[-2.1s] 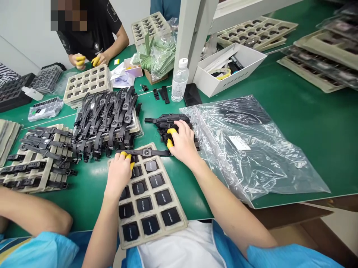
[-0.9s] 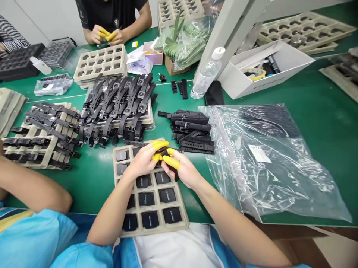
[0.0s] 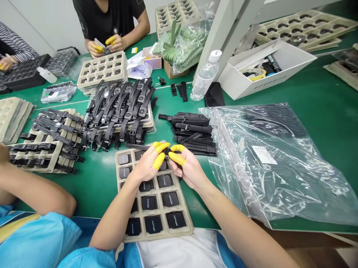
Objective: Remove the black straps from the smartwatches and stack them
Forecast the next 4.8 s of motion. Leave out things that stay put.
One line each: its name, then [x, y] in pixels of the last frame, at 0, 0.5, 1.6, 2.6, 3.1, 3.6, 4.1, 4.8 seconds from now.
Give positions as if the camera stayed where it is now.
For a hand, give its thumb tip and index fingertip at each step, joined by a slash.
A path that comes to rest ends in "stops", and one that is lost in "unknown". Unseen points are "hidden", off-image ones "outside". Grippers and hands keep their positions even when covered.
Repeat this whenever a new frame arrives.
black smartwatch body: [165, 151] [164, 153] [164, 153] [135, 146] [165, 154] [164, 154] [165, 154] [165, 157]
pair of black watch straps: [176, 162] [175, 160] [175, 160] [163, 159] [176, 167] [174, 165] [173, 166] [171, 167]
left hand: [162, 155]/[170, 144] [161, 155]/[169, 149] [161, 159]/[168, 152] [132, 141]/[131, 141] [164, 156]/[170, 147] [159, 157]/[172, 148] [163, 157]/[172, 146] [163, 160]/[171, 151]
right hand: [169, 152]/[172, 151] [167, 153]/[170, 152] [165, 153]/[168, 152] [168, 162]/[178, 174] [164, 160]/[168, 163] [164, 159]/[168, 161] [168, 155]/[173, 158] [165, 156]/[169, 160]

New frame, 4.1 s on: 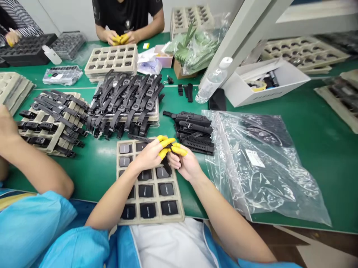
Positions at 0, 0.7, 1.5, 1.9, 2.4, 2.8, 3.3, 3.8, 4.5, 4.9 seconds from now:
black smartwatch body: [167, 147] [168, 149] [160, 144] [141, 146] stops
black smartwatch body: hidden hidden hidden hidden hidden hidden hidden [145, 142] [160, 150] [161, 149]
pair of black watch straps: [173, 159] [171, 160] [163, 150] [149, 148] [150, 147] [152, 147] [152, 147] hidden hidden hidden
pair of black watch straps: hidden hidden hidden hidden hidden hidden [207, 134] [194, 149] [171, 163] [172, 161]
left hand: [166, 150]/[175, 140] [165, 153]/[173, 145] [142, 145]/[147, 135] [127, 144]/[131, 144] [128, 143]/[131, 139] [122, 153]/[123, 148] [123, 150]/[122, 151] [150, 144]/[147, 139] [155, 153]/[169, 144] [157, 151]/[169, 143]
right hand: [172, 147]/[175, 151] [169, 148]/[171, 152] [163, 155]/[161, 154] [160, 152]/[159, 151] [162, 146]/[163, 146] [203, 132]/[205, 124] [205, 133]/[205, 131] [194, 138]/[191, 139] [163, 153]/[162, 158] [165, 150]/[163, 155]

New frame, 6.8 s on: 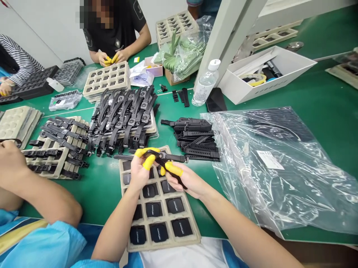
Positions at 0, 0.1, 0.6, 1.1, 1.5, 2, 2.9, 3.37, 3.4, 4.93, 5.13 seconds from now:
black smartwatch body: [150, 155] [133, 149] [131, 150] [165, 162] [165, 161] [166, 165] [141, 157] [128, 164] stops
pair of black watch straps: [171, 170] [156, 163] [154, 166] [172, 175] [171, 177] [172, 177] [152, 159] [113, 165] stops
left hand: [151, 154]/[150, 151] [138, 149]/[137, 149] [133, 147]/[132, 148] [160, 167]/[171, 156] [160, 166]/[170, 156] [166, 170]/[171, 158] [123, 164]/[129, 161] [120, 165]/[124, 164] [121, 164]/[124, 163] [165, 161]/[167, 153] [161, 163]/[170, 153]
right hand: [165, 164]/[164, 174] [163, 167]/[165, 177] [167, 164]/[174, 167] [163, 169]/[167, 174] [165, 165]/[168, 168] [166, 165]/[171, 168] [170, 160]/[169, 158] [193, 140]/[192, 132] [193, 140]/[192, 132] unknown

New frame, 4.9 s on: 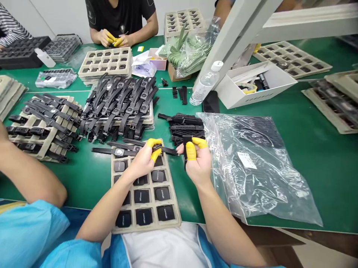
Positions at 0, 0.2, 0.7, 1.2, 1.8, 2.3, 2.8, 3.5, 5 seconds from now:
black smartwatch body: [156, 148] [158, 151] [158, 152] [159, 150] [160, 150] [158, 153] [150, 149] [120, 136] [158, 151]
pair of black watch straps: hidden [166, 164] [170, 166] [171, 163] [171, 165] [169, 166] [171, 166] [149, 152] [164, 164]
left hand: [158, 151]/[161, 144] [154, 152]/[165, 144] [155, 153]/[167, 144] [156, 153]/[166, 141] [158, 154]/[166, 146] [156, 155]/[163, 149] [158, 151]/[156, 149] [124, 132]/[121, 135] [154, 153]/[165, 144]

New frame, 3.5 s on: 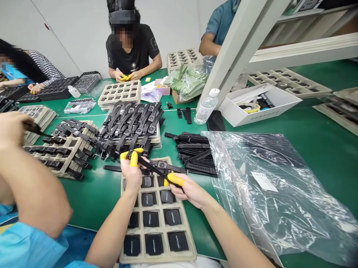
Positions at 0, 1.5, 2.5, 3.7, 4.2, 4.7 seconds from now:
black smartwatch body: [132, 155] [167, 169] [168, 172] [166, 178] stops
pair of black watch straps: [158, 170] [173, 183] [172, 186] [181, 181] stops
pair of black watch straps: hidden hidden hidden hidden [194, 161] [207, 160]
left hand: [136, 151]/[132, 153] [163, 172]/[174, 163] [170, 178]/[175, 164] [144, 182]/[143, 180] [146, 182]/[144, 183] [152, 174]/[153, 170]
right hand: [168, 175]/[168, 184] [170, 171]/[172, 175] [172, 172]/[174, 177] [196, 163]/[194, 157] [196, 164]/[189, 158] [207, 157]/[206, 154]

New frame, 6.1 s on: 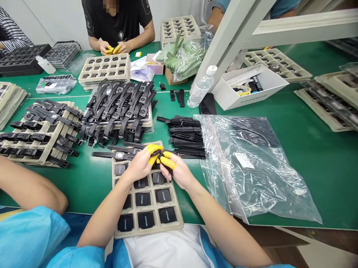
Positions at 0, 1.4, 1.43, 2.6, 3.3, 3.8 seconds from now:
pair of black watch straps: [168, 165] [169, 168] [169, 168] [164, 171] [161, 172] [162, 165]

